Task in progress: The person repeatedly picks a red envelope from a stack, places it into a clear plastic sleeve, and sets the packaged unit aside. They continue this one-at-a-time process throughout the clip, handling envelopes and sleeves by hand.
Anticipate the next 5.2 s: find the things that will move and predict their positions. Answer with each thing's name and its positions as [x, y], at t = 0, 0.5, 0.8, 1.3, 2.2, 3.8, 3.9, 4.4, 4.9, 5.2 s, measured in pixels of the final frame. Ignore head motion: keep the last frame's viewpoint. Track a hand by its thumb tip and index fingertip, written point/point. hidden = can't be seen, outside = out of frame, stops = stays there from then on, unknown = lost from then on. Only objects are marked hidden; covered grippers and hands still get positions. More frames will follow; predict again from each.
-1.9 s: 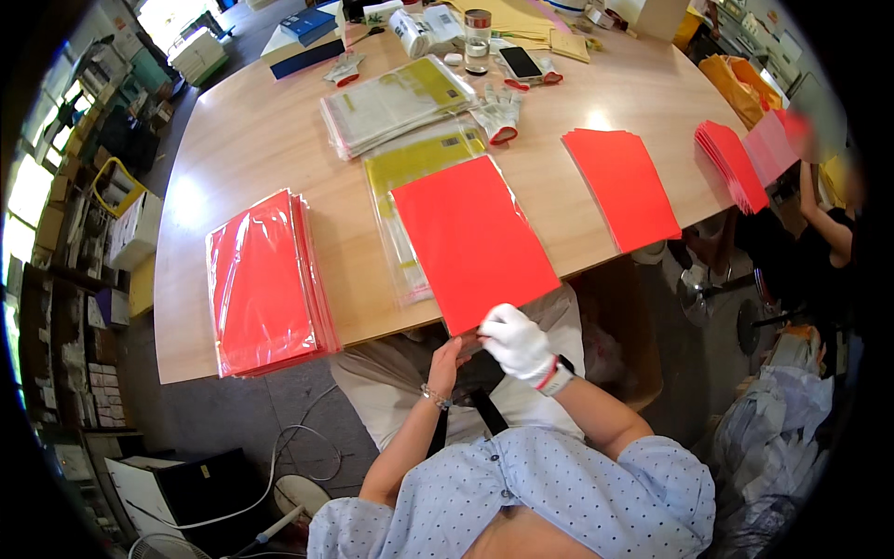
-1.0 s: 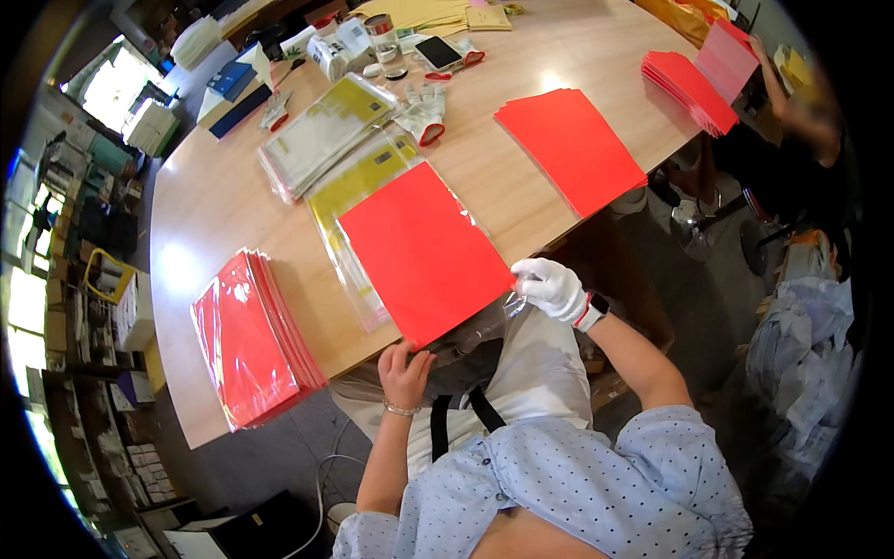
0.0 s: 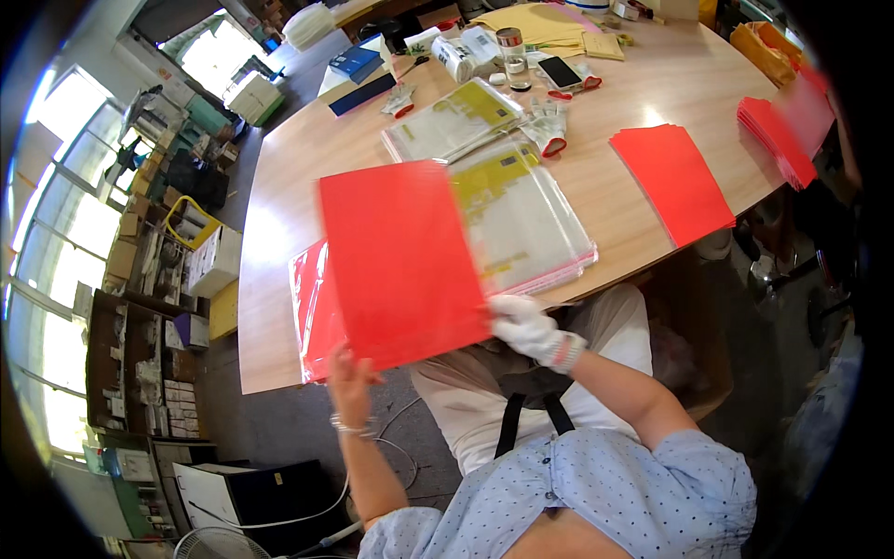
red envelope: [401, 261] [335, 296] [342, 299] stops
clear plastic sleeve: [401, 261] [335, 296] [342, 299] stops
red envelope: [676, 180] [676, 180] [676, 180] [676, 180] [677, 222] [542, 252] stops
clear plastic sleeve: [520, 224] [520, 224] [520, 224] [520, 224] [520, 224] [540, 252] stops
left hand: [362, 358]/[350, 339] [342, 334]/[325, 311] [355, 333]/[339, 311] [417, 329]/[416, 316] [497, 258]/[494, 253] [569, 344]/[569, 335] [565, 341]/[566, 330] [511, 346]/[527, 341] [505, 353]/[509, 351] [513, 351]/[510, 346]
right hand: [492, 324]/[482, 315] [394, 349]/[390, 341] [604, 304]/[595, 304] [683, 251]/[683, 236] [717, 266]/[713, 268] [598, 316]/[590, 319] [595, 312]/[587, 316] [524, 357]/[525, 350] [683, 357]/[685, 350] [620, 312]/[619, 304]

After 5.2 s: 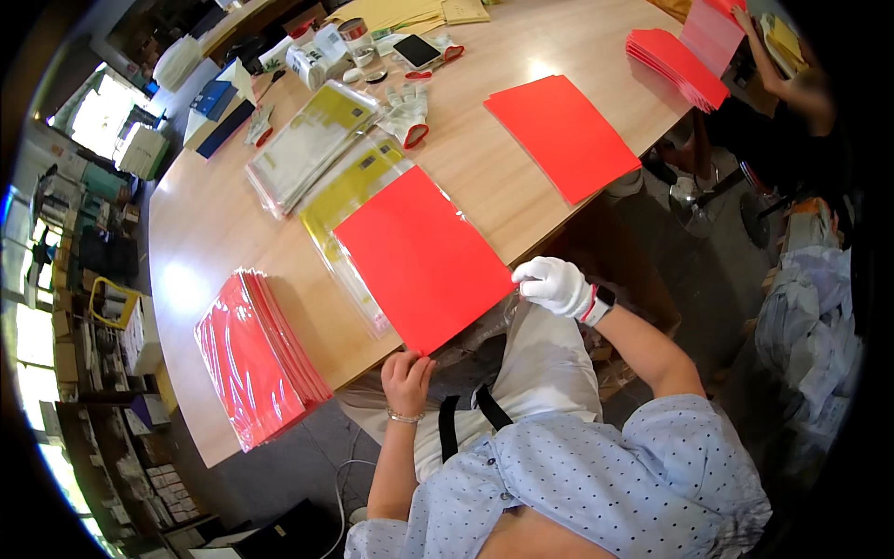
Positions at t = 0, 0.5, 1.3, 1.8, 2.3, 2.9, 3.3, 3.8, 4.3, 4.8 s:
red envelope: [422, 257] [428, 259] [245, 353] stops
clear plastic sleeve: [422, 259] [428, 259] [245, 353] [250, 359] stops
red envelope: [564, 136] [564, 136] [564, 136] [564, 136] [560, 152] [564, 197] [491, 316] [475, 303] [434, 283] [419, 256]
clear plastic sleeve: hidden hidden [390, 229] [390, 229] [390, 229] [386, 223] [380, 222] [382, 231] [429, 249] [425, 255]
left hand: [427, 361]/[422, 358] [405, 347]/[414, 353] [245, 419]/[223, 408] [268, 387]/[245, 372] [385, 321]/[378, 295] [380, 263]/[378, 257] [373, 282]/[369, 274] [384, 291]/[381, 277] [500, 328]/[495, 316] [437, 350]/[453, 341]
right hand: [529, 293]/[525, 286] [516, 275]/[520, 271] [293, 392]/[294, 383] [533, 224]/[533, 202] [584, 213]/[587, 206] [633, 228]/[628, 221] [589, 313]/[573, 302] [578, 320]/[567, 312] [519, 326]/[515, 324] [463, 351]/[463, 344]

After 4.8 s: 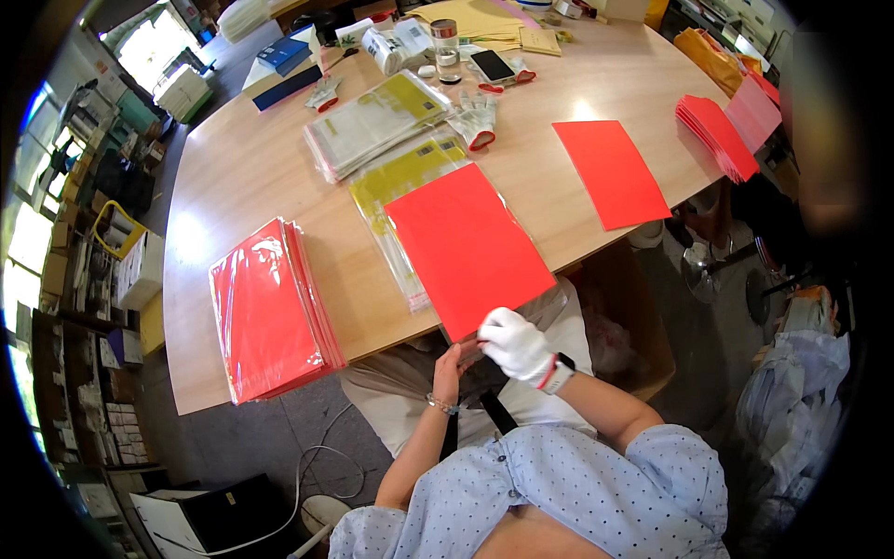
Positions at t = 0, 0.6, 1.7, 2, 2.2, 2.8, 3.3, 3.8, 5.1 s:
red envelope: [468, 247] [469, 252] [422, 269] [251, 303] [264, 300] [266, 305] stops
clear plastic sleeve: [468, 250] [469, 255] [422, 269] [251, 304] [264, 300] [266, 305] stops
red envelope: [612, 172] [612, 172] [612, 172] [612, 172] [612, 172] [614, 174] [669, 185] [580, 303] [497, 291]
left hand: [455, 345]/[470, 340] [443, 355]/[447, 350] [384, 350]/[383, 344] [220, 383]/[217, 374] [236, 364]/[216, 345] [268, 340]/[249, 323] [432, 285]/[430, 266] [422, 256]/[426, 251] [437, 265]/[424, 255]
right hand: [488, 346]/[488, 340] [634, 330]/[633, 328] [507, 318]/[496, 298] [318, 353]/[315, 344] [310, 351]/[313, 349] [650, 217]/[649, 226] [711, 218]/[712, 216] [662, 299]/[656, 282] [575, 333]/[574, 324]

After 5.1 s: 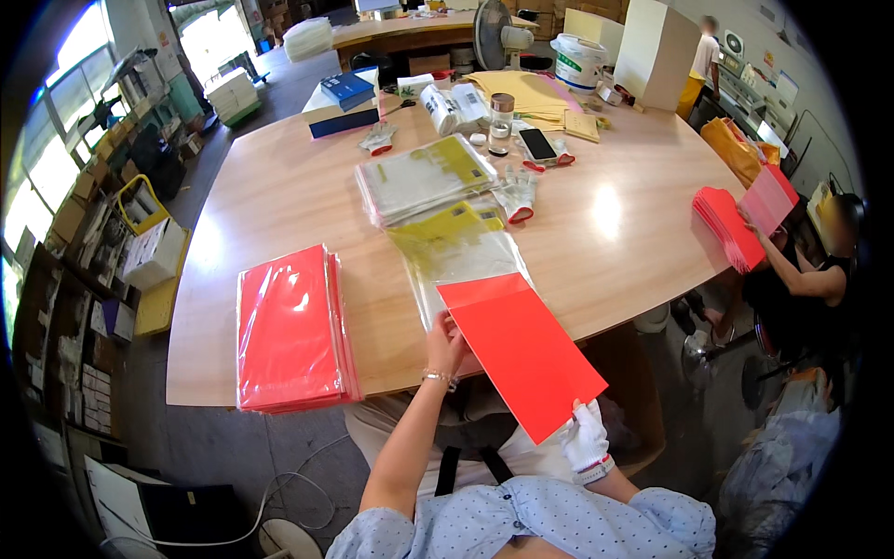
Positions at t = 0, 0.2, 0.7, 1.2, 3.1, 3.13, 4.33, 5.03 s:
red envelope: [521, 352] [524, 348] [512, 364] [484, 309] [446, 328] [416, 323] [286, 327] [286, 327]
clear plastic sleeve: [465, 270] [464, 269] [477, 303] [480, 310] [446, 328] [415, 323] [286, 327] [286, 327]
stack of red envelopes: [728, 228] [728, 228] [728, 228] [728, 228] [728, 228] [728, 228] [673, 229] [666, 247]
clear plastic sleeve: hidden hidden hidden hidden [502, 269] [502, 269] [502, 269] [506, 249]
left hand: [463, 323]/[452, 312] [474, 312]/[477, 310] [513, 402]/[513, 396] [468, 399]/[471, 388] [396, 396]/[393, 385] [378, 398]/[373, 385] [394, 360]/[388, 335] [479, 346]/[480, 325]
right hand: [581, 399]/[581, 392] [582, 397]/[581, 387] [567, 417]/[565, 409] [518, 398]/[514, 396] [507, 386]/[499, 370] [494, 388]/[484, 372] [702, 228]/[708, 224] [695, 223]/[693, 231]

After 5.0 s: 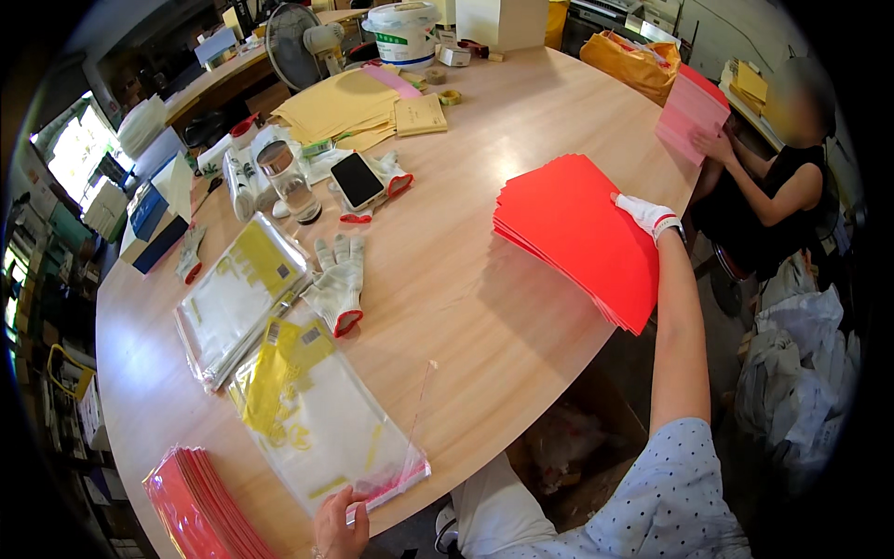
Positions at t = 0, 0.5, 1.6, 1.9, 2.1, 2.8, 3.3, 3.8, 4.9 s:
stack of red envelopes: [583, 235] [565, 259] [532, 335] stops
red envelope: hidden hidden [545, 348] [543, 371] [553, 409] outside [456, 538] [462, 543] [357, 467]
clear plastic sleeve: [324, 416] [318, 422] [324, 422] [318, 430] [322, 435] [313, 436] [310, 441] [318, 462] [355, 476]
left hand: [362, 509]/[351, 487] [405, 442]/[400, 426] [343, 483]/[344, 471] [335, 488]/[334, 482] [340, 490]/[338, 487] [336, 493]/[338, 488] [331, 505]/[338, 495] [389, 522]/[371, 505] [381, 538]/[396, 529]
right hand: [615, 195]/[614, 199] [604, 218]/[612, 221] [562, 439]/[564, 418] [583, 447]/[586, 439] [611, 470]/[626, 455] [561, 537]/[544, 526] [552, 545]/[542, 541] [555, 555]/[542, 552] outside/[392, 557]

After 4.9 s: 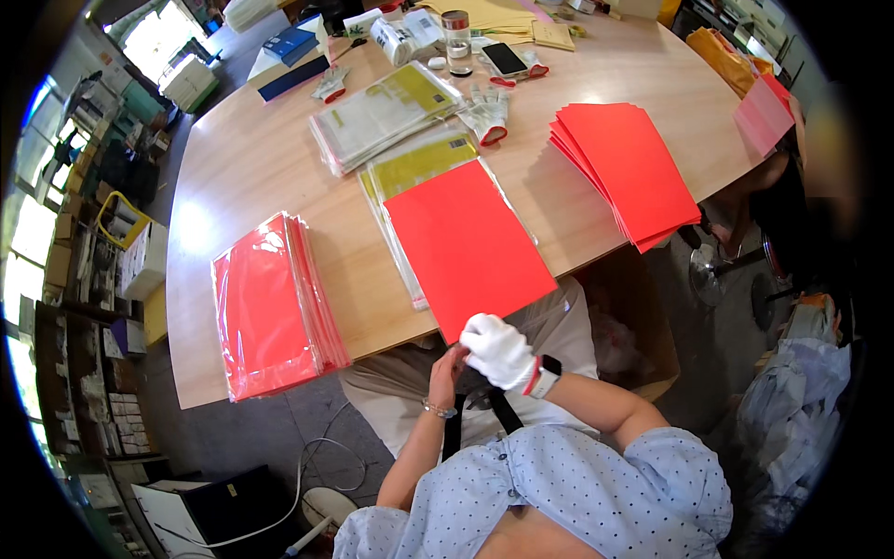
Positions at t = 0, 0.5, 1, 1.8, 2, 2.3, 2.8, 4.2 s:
red envelope: [469, 247] [472, 254] [475, 258] [272, 277] [261, 310] stops
clear plastic sleeve: [469, 250] [471, 257] [475, 258] [272, 277] [261, 310] stops
red envelope: [633, 168] [633, 168] [633, 168] [633, 168] [633, 168] [633, 168] [636, 162] [540, 307]
left hand: [450, 350]/[465, 346] [436, 355]/[451, 355] [440, 348]/[431, 349] [243, 377]/[243, 363] [228, 380]/[224, 362] [237, 381]/[235, 366] [216, 403]/[201, 392] [421, 253]/[416, 240]
right hand: [471, 353]/[474, 347] [657, 329]/[657, 333] [554, 304]/[558, 302] [376, 335]/[365, 321] [313, 360]/[309, 351] [319, 351]/[314, 342] [629, 243]/[631, 213] [618, 344]/[606, 334]

